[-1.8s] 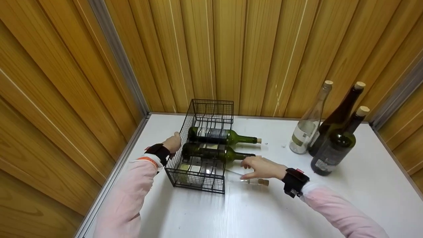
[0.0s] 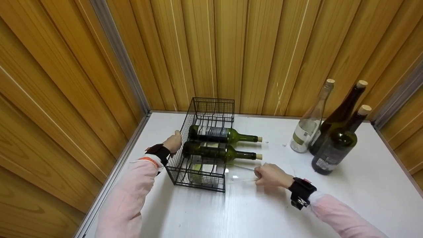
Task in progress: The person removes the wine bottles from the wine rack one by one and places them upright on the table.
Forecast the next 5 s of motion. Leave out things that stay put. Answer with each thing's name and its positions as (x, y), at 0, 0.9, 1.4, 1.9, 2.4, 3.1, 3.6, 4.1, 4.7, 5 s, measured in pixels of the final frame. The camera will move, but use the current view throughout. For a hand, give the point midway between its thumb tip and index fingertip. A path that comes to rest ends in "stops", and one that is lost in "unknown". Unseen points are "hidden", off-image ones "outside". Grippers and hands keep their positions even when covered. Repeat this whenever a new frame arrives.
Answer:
clear wine bottle with cork: (231, 175) (259, 173) (267, 166) (274, 155) (272, 155) (271, 153) (272, 153) (272, 152) stops
right hand: (262, 183) (294, 178) (309, 165) (313, 146) (312, 139) (309, 137) (305, 137) (305, 137) (297, 136) (285, 137)

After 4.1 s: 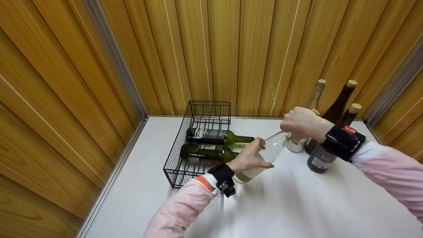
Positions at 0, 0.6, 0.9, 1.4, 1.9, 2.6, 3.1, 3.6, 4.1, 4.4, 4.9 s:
clear wine bottle with cork: (268, 151) (266, 151) (266, 150) (265, 150) (264, 148) (265, 149) (269, 151) (270, 153) (271, 154) (276, 152) (296, 141)
right hand: (299, 136) (292, 135) (280, 137) (267, 132) (295, 107) (287, 103) (273, 107) (273, 112) (277, 115) (281, 115) (303, 108)

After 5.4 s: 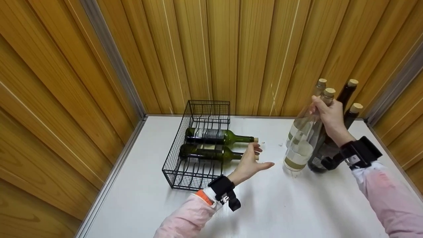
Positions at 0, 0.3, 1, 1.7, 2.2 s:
left hand: (271, 157) (268, 157) (263, 157) (257, 151) (225, 130)
right hand: (317, 104) (319, 105) (319, 110) (317, 110) (330, 96)

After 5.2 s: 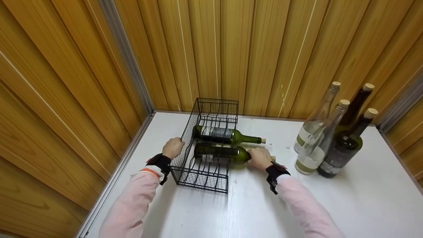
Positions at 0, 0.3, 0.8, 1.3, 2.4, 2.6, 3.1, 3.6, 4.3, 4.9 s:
dark green wine bottle with cork: (230, 154) (237, 155) (250, 156) (256, 154) (266, 147) (269, 147) (266, 151) (272, 150) (274, 146) (273, 143)
left hand: (185, 146) (185, 146) (186, 144) (186, 145) (185, 145) (185, 146) (186, 147) (194, 130) (268, 143) (278, 148)
right hand: (253, 163) (263, 164) (276, 164) (285, 160) (292, 135) (292, 131) (290, 133) (297, 133) (300, 129) (301, 127)

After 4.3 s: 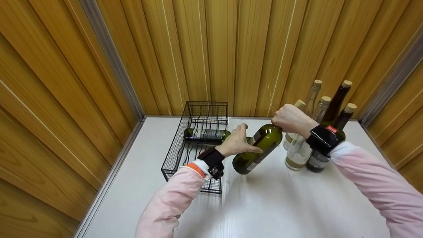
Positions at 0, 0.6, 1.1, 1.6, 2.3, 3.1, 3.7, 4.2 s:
left hand: (258, 142) (268, 146) (265, 142) (267, 140) (266, 140) (267, 142) (269, 145) (270, 145)
right hand: (287, 126) (288, 125) (273, 119) (270, 102) (289, 84) (276, 98) (269, 103) (268, 105)

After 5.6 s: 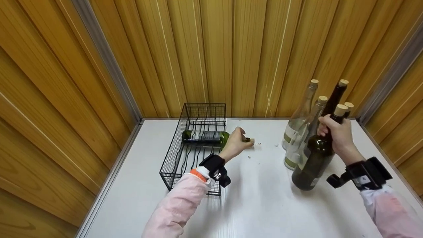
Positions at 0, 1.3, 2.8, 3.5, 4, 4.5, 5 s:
dark green wine bottle with cork: (317, 154) (338, 161) stops
left hand: (253, 141) (242, 139) (177, 128) (176, 144) (176, 148) unknown
right hand: (326, 123) (350, 135) (370, 115) (277, 124) (260, 140) (250, 144) (245, 141)

